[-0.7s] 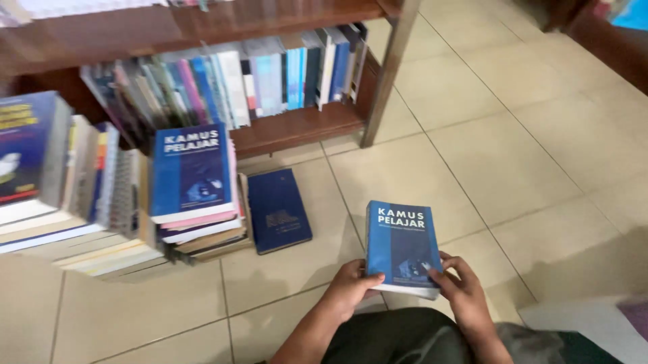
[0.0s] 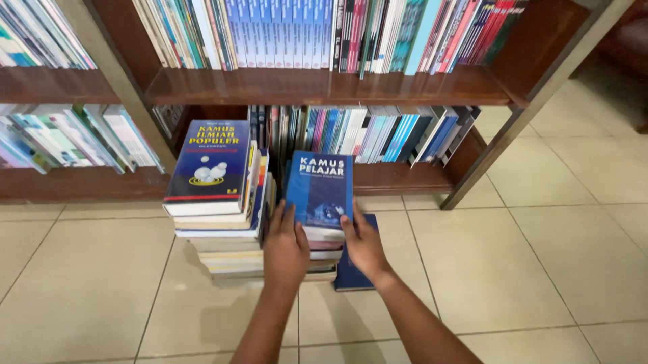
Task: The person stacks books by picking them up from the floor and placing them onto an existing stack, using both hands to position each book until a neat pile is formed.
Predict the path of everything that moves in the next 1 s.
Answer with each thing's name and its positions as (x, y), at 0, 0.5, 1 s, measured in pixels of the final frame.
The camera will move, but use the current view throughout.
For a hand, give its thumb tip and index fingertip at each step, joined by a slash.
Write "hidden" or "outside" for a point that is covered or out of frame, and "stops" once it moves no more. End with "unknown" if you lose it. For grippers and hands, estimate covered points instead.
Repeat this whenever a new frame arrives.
left hand: (297, 225)/(294, 207) (325, 241)/(309, 210) (377, 324)/(379, 284)
right hand: (339, 216)/(350, 200) (350, 246)/(361, 219) outside

